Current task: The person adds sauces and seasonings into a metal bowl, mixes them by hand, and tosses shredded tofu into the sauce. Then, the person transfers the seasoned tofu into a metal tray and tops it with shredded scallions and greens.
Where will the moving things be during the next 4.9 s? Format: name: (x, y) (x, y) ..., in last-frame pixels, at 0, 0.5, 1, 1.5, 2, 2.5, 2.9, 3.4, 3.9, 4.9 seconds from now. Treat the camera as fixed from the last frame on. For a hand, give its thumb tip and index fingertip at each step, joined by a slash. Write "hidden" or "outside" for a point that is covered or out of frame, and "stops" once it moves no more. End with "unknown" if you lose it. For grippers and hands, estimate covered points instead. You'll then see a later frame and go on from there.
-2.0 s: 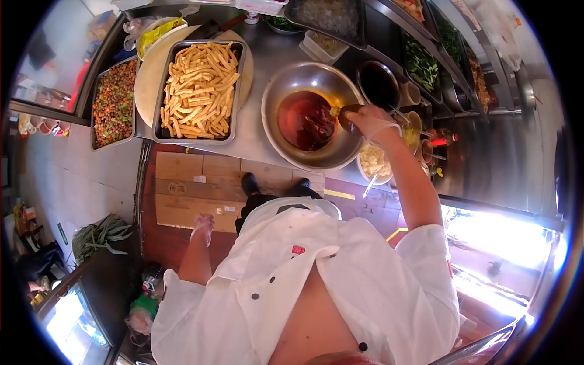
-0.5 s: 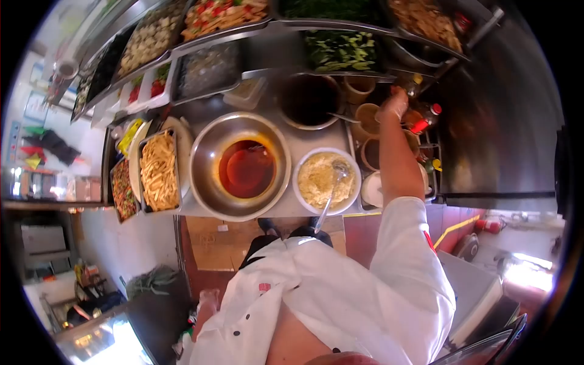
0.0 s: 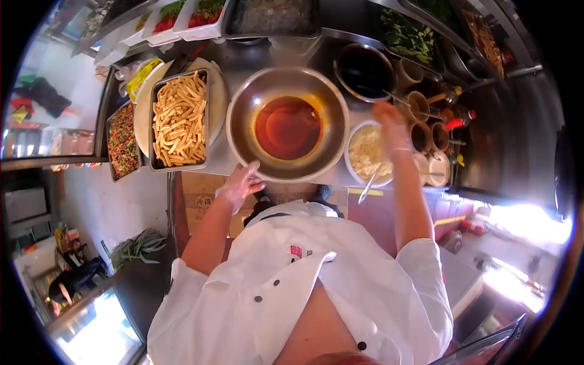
large round metal mixing bowl: (287, 125) (283, 133) (277, 134) (283, 130) stops
right hand: (379, 114)/(380, 106) (292, 136)/(311, 121) (276, 135)/(288, 119) (272, 147)/(285, 129) (261, 144)/(267, 125) (272, 133)/(280, 115) (267, 132)/(271, 111) (278, 142)/(283, 130) (275, 148)/(273, 138) (263, 136)/(267, 118)

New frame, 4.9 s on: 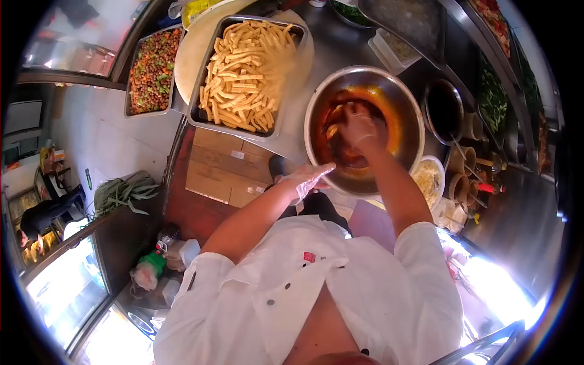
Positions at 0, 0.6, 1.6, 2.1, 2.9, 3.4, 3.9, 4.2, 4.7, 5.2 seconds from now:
rectangular metal tray: (248, 77) (248, 77) (248, 77) (247, 75) (253, 131) (351, 116) (396, 128) (362, 116) (318, 84) (339, 108)
pile of shredded tofu strips: (246, 77) (246, 77) (246, 77) (246, 73) (241, 122) (369, 131) (369, 138) (372, 141) (363, 137) (359, 140)
left hand: (330, 169)/(328, 169) (215, 223)/(215, 221) (235, 212)/(233, 210) (226, 122)/(227, 121) (169, 158)/(173, 158) (354, 92)/(340, 84) (419, 133)/(424, 105) (323, 125)/(325, 95) (229, 85)/(223, 68) (236, 97)/(246, 68)
right hand: (342, 131)/(350, 113) (342, 147)/(348, 129) (356, 127)/(362, 116) (351, 142)/(351, 136) (369, 129)/(361, 133) (385, 146)/(369, 141) (371, 144)/(362, 144) (364, 160)/(366, 143) (382, 132)/(385, 129) (375, 150)/(374, 147)

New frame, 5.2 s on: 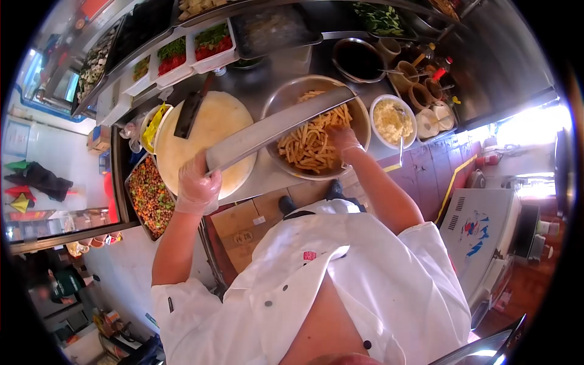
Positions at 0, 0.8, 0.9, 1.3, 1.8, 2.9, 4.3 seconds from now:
rectangular metal tray: (276, 128) (205, 158) (205, 160) (207, 151) stops
left hand: (215, 166)/(208, 147) (192, 196)/(195, 196) (201, 197)/(205, 198) (252, 176)/(258, 175) (295, 125)/(303, 128) (289, 110)/(284, 113) (312, 96)/(307, 101)
right hand: (328, 131)/(328, 130) (329, 138)/(330, 141) (331, 137)/(331, 141) (342, 109)/(345, 106) (331, 112)/(330, 125) (334, 104)/(334, 105) (320, 101)/(320, 109)

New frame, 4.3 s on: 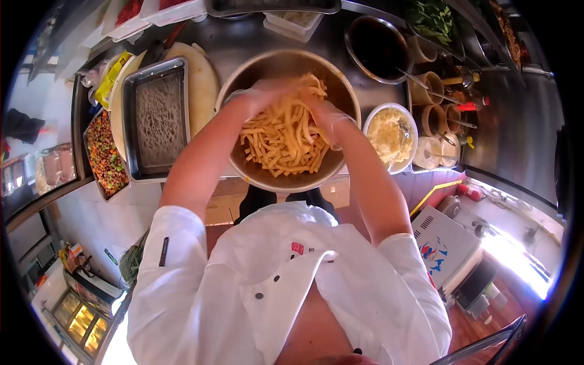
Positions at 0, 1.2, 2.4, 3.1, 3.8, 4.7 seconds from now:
left hand: (294, 86)/(289, 86) (296, 84)/(294, 82) (250, 103)/(262, 109) (277, 100)/(282, 100) (280, 103)/(292, 107) (274, 117)/(281, 117)
right hand: (305, 94)/(303, 99) (315, 89)/(305, 101) (337, 100)/(320, 108) (325, 104)/(308, 107) (319, 111)/(299, 112) (305, 120)/(299, 107)

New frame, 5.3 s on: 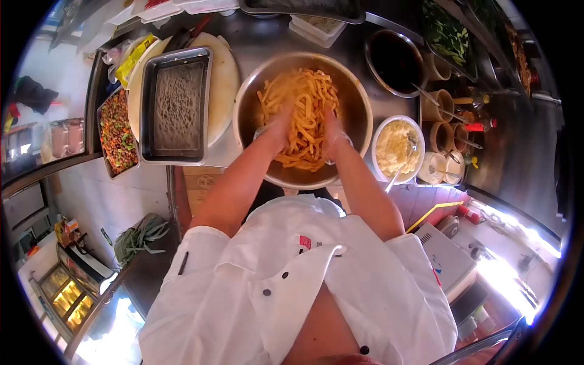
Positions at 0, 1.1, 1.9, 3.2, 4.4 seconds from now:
pile of shredded tofu strips: (300, 118) (301, 122) (298, 131) (301, 126) (298, 123)
left hand: (290, 98)/(301, 107) (303, 81)/(290, 82) (316, 90)/(312, 89) (300, 97)/(305, 110) (296, 89)/(283, 90)
right hand: (327, 105)/(313, 112) (336, 84)/(329, 95) (330, 104)/(329, 109) (324, 132)/(315, 113) (322, 86)/(310, 100)

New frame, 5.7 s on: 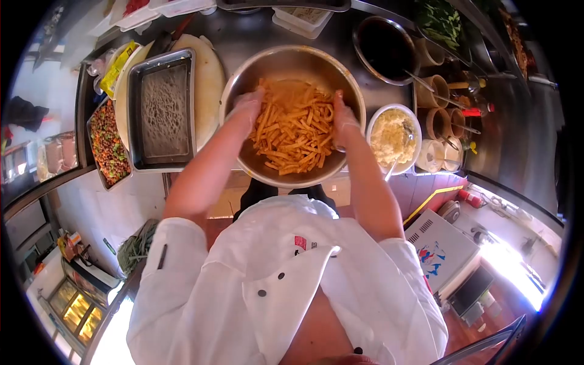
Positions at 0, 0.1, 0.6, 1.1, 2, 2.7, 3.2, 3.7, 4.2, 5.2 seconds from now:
pile of shredded tofu strips: (292, 126) (293, 124) (299, 125) (296, 120) (297, 118) (298, 117) (297, 113) (294, 112) (296, 106) (287, 117)
left hand: (274, 89)/(270, 95) (279, 91)/(274, 99) (306, 83)/(311, 90) (281, 108)/(286, 115) (267, 103)/(269, 109) (283, 93)/(291, 92) (287, 119)/(299, 125) (258, 104)/(261, 112) (279, 109)/(288, 108) (263, 107)/(257, 109)
right hand: (329, 97)/(336, 101) (331, 96)/(323, 104) (330, 81)/(314, 88) (327, 106)/(310, 111) (334, 118)/(324, 119) (321, 137)/(316, 113) (320, 119)/(296, 122) (313, 126)/(309, 121) (298, 136)/(295, 121) (311, 96)/(322, 88)

